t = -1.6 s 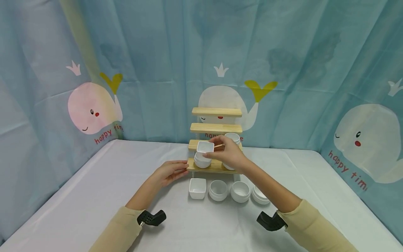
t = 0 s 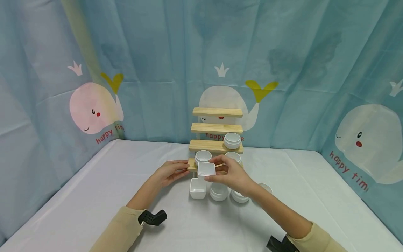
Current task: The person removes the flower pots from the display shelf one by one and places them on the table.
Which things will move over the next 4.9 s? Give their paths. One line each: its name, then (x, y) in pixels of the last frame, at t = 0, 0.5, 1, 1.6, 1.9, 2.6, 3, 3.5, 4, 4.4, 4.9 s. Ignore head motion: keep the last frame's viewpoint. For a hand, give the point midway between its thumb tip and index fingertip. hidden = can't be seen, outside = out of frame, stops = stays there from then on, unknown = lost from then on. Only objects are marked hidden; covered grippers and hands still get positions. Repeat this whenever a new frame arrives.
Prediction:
square white flower pot: (207, 172) (204, 184) (201, 193) (199, 200) (198, 203) (197, 206) stops
right hand: (204, 172) (201, 183) (198, 192) (196, 200) (196, 203) (196, 207) (195, 209) (194, 210) (195, 210) (197, 201) (200, 193)

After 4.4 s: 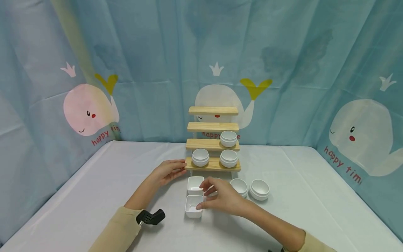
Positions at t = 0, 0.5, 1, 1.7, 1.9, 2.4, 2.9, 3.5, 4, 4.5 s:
right hand: (195, 200) (198, 192) (203, 184) (214, 168) (217, 165) (220, 160) (223, 150) (229, 137) (229, 135) (226, 136)

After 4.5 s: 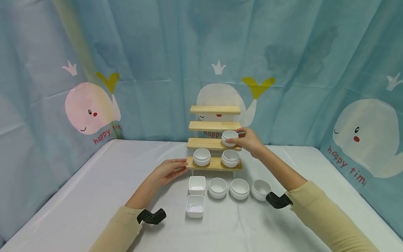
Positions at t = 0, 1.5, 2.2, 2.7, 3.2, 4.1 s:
round white flower pot: (230, 138) (231, 137) (234, 142) (233, 152) (230, 163) (224, 180)
right hand: (228, 135) (229, 135) (230, 140) (229, 150) (226, 162) (220, 180)

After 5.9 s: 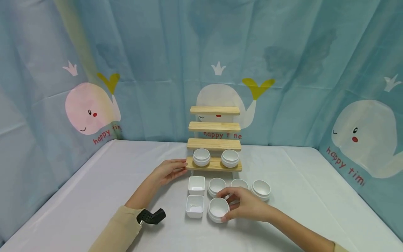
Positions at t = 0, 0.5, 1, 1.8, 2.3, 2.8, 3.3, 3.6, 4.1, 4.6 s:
right hand: (215, 211) (215, 210) (216, 208) (220, 198) (220, 188) (215, 175) (208, 165) (204, 160) (200, 153) (199, 151)

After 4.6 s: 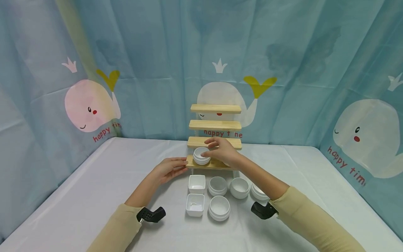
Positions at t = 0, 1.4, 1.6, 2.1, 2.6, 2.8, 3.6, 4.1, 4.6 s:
round white flower pot: (201, 155) (201, 156) (201, 156) (200, 156) (204, 158) (206, 160) (213, 166) (220, 169) (227, 172)
right hand: (199, 150) (196, 154) (196, 154) (195, 155) (199, 157) (201, 158) (209, 167) (217, 169) (224, 171)

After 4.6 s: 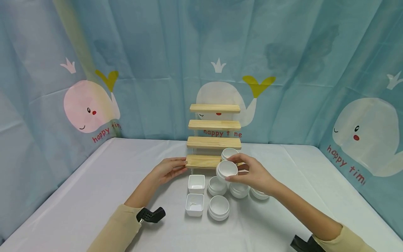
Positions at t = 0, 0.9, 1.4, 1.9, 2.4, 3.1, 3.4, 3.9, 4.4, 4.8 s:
round white flower pot: (227, 172) (238, 181) (242, 190) (244, 194) (245, 203) (245, 209) stops
right hand: (223, 171) (235, 181) (239, 189) (241, 195) (243, 203) (243, 210) (242, 210) (241, 209) (243, 202) (242, 192)

